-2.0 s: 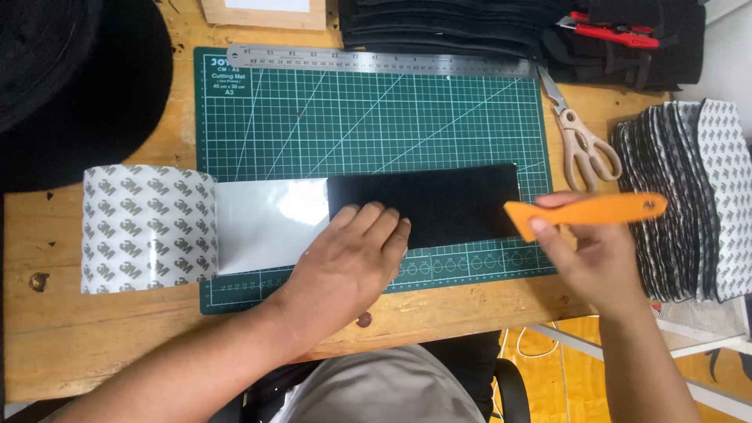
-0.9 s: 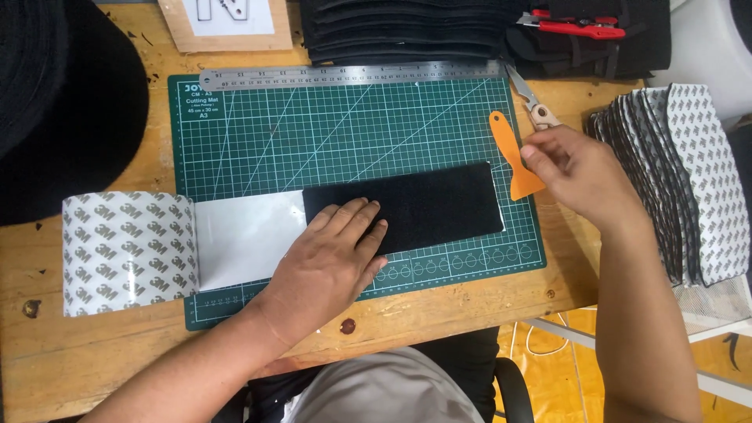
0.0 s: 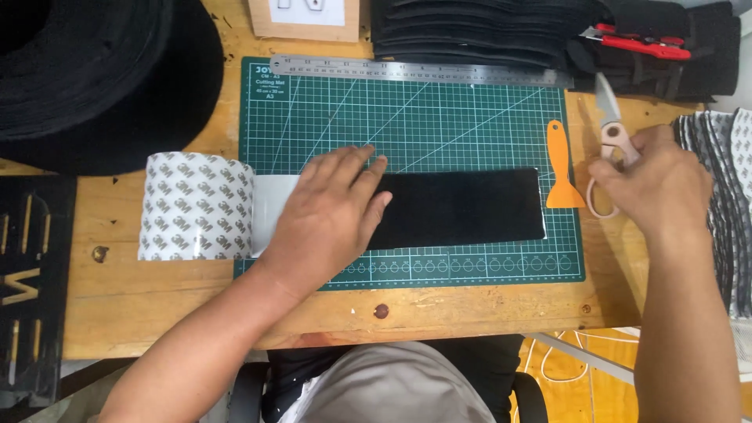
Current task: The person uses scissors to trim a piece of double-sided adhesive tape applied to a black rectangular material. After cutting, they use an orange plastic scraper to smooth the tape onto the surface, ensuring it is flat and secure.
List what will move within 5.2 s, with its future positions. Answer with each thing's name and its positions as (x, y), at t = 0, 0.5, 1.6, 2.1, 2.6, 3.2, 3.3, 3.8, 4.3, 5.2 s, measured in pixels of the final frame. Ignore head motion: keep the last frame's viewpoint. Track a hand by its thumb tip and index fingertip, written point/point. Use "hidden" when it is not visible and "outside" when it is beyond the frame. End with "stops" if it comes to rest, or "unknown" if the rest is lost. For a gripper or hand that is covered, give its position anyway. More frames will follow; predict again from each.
beige-handled scissors: (615, 139) (546, 232) (426, 297) (443, 251) (426, 254) (414, 259) (413, 260) (419, 272) (420, 282) (404, 281)
left hand: (388, 196)/(382, 159) (358, 200)/(357, 167) (376, 191)/(378, 156) (408, 242)/(406, 210) (396, 228)/(400, 218) (385, 223)/(388, 223) (377, 223)/(380, 225) (399, 251)/(396, 247) (397, 261)/(406, 261) (400, 260)/(406, 261)
right hand: (597, 162)/(639, 150) (535, 266)/(553, 240) (451, 337)/(428, 278) (478, 304)/(432, 240) (456, 306)/(413, 248) (447, 313)/(409, 248) (446, 315)/(405, 253) (459, 319)/(417, 264) (475, 324)/(420, 283) (483, 328)/(413, 291)

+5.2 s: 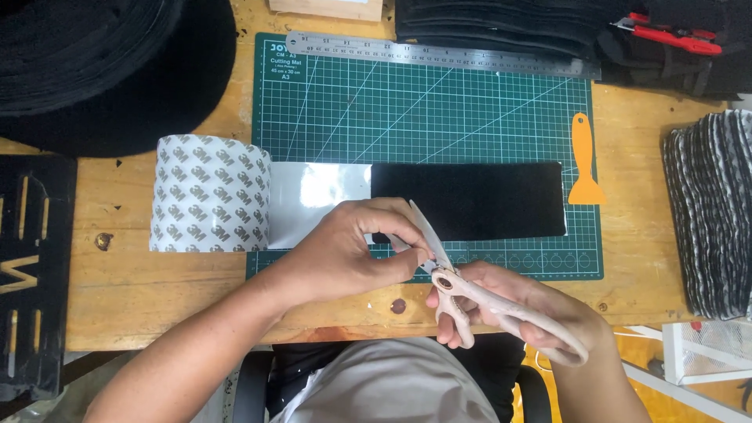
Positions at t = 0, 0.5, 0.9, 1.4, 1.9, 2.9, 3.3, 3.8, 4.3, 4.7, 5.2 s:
beige-handled scissors: (451, 283) (446, 276) (442, 277) (486, 256) (472, 237) (480, 249) (464, 254) (455, 258) (462, 264) (491, 277) (500, 277)
left hand: (429, 256)/(437, 258) (425, 251)/(429, 254) (421, 248)/(426, 253) (409, 210)/(411, 218) (434, 341)/(408, 333) (412, 238)/(419, 209) (424, 259)/(431, 252) (418, 255)/(420, 260) (412, 251)/(411, 261) (427, 267)/(392, 296) (442, 355)/(372, 354)
right hand: (529, 333)/(441, 288) (499, 332)/(437, 281) (495, 330)/(428, 289) (526, 328)/(477, 255) (479, 273)/(495, 225) (485, 267)/(506, 243) (485, 261)/(488, 251) (465, 260)/(468, 251) (471, 271)/(481, 258) (483, 311)/(504, 256) (507, 345)/(495, 281)

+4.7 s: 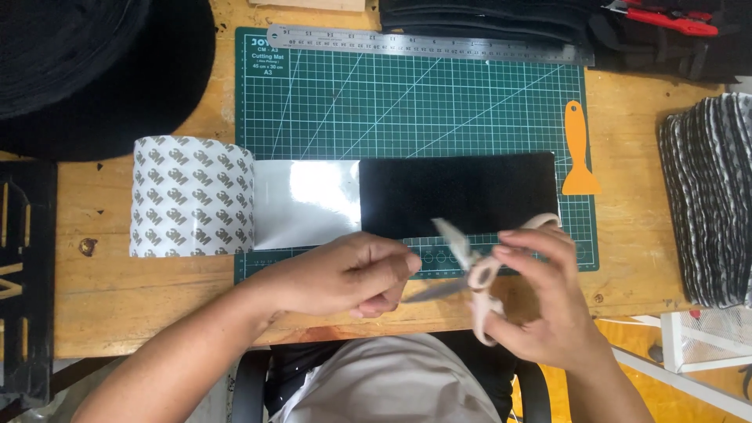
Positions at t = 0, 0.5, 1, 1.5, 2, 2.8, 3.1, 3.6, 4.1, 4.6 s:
beige-handled scissors: (484, 273) (492, 273) (399, 332) (378, 327) (371, 325) (364, 304) (359, 290) (354, 282) stops
roll of 3M double-sided tape: (193, 196) (193, 196) (193, 196) (193, 196) (193, 196) (171, 173) (163, 173) stops
black rectangular fabric piece: (458, 194) (458, 194) (458, 194) (458, 194) (452, 199) (450, 200) (446, 201) stops
left hand: (417, 265)/(382, 296) (433, 355)/(362, 355) (373, 209)/(374, 166) (315, 167)/(341, 158) (334, 186)/(355, 145) (321, 161)/(325, 181) (320, 158)/(320, 183) stops
right hand: (478, 307)/(497, 251) (500, 343)/(488, 277) (422, 384)/(389, 359) (394, 379)/(365, 348) (382, 374)/(361, 342) (368, 352)/(357, 314) (362, 342)/(353, 299) (358, 333)/(345, 297) (353, 331)/(341, 291) (355, 326)/(338, 297)

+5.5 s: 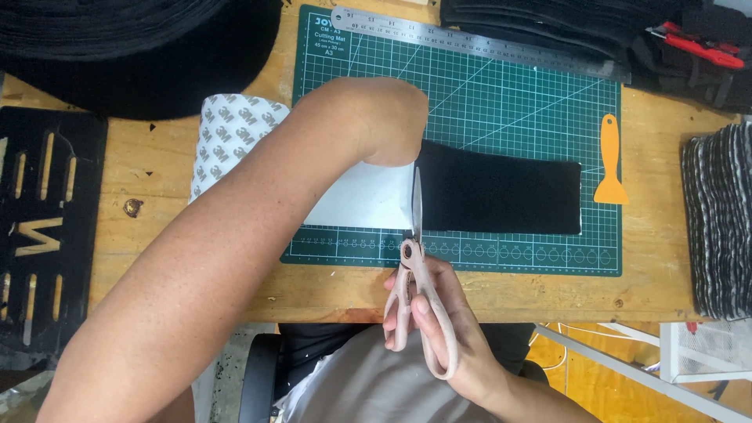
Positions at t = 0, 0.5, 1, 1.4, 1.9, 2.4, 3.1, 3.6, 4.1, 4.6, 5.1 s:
beige-handled scissors: (412, 257) (412, 256) (414, 253) (413, 254) (415, 252) (415, 253) (419, 243) (418, 237) (420, 234) (424, 229) (425, 221)
black rectangular fabric piece: (499, 193) (499, 190) (500, 188) (498, 188) (500, 187) (501, 187) (503, 181) (503, 180) (503, 177) stops
right hand: (418, 302)/(400, 272) (416, 303)/(403, 266) (416, 300)/(408, 260) (417, 300)/(407, 260) (419, 298)/(402, 270) (415, 299)/(402, 268) (422, 287)/(407, 260) (419, 277)/(408, 245) (424, 274)/(409, 244) (422, 269)/(411, 236) (422, 258)/(412, 236)

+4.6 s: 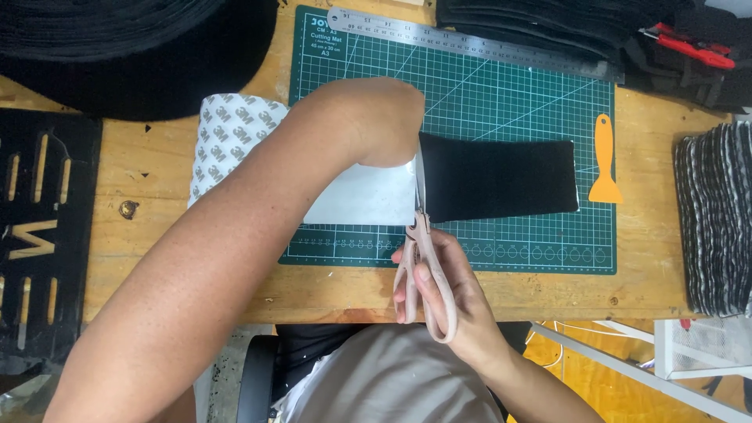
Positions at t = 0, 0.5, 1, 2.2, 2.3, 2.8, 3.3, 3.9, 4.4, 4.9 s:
beige-handled scissors: (421, 230) (422, 222) (424, 216) (428, 207) (428, 204) (427, 203) (428, 202) stops
black rectangular fabric piece: (498, 177) (498, 174) (499, 168) (497, 154) (496, 151) (494, 147) (499, 152) stops
left hand: (381, 136)/(381, 158) (379, 134)/(381, 157) (387, 132)/(382, 156) (404, 125)/(379, 151) (407, 123)/(380, 152) (414, 100)/(406, 94) (456, 98)/(434, 144) (458, 105)/(409, 127) (456, 112)/(409, 117) (462, 110)/(409, 114)
right hand: (419, 270)/(408, 237) (420, 259)/(409, 238) (426, 254)/(408, 243) (431, 246)/(413, 236) (431, 243)/(417, 234) (429, 244)/(422, 233) (433, 245)/(428, 237) (430, 242)/(423, 238) (430, 242)/(428, 235) (430, 238)/(423, 232)

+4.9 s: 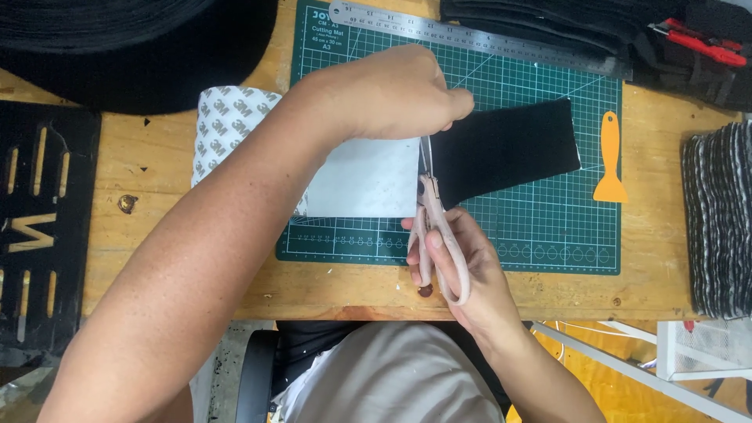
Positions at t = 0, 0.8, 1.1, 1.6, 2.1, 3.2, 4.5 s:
beige-handled scissors: (430, 195) (429, 194) (432, 194) (468, 262) (670, 189) (684, 162) (704, 176)
roll of 3M double-sided tape: (230, 126) (230, 126) (230, 126) (230, 126) (230, 126) (253, 153) (361, 137)
left hand: (464, 107)/(410, 111) (467, 105)/(413, 114) (474, 104)/(422, 119) (479, 102)/(437, 131) (552, 23)/(510, 55) (274, 192)/(186, 130) (410, 174)/(394, 101)
right hand: (430, 237)/(423, 231) (430, 236)/(424, 228) (433, 235)/(427, 227) (479, 318)/(459, 276) (629, 228)/(656, 200) (642, 189)/(691, 175) (601, 115)/(631, 72)

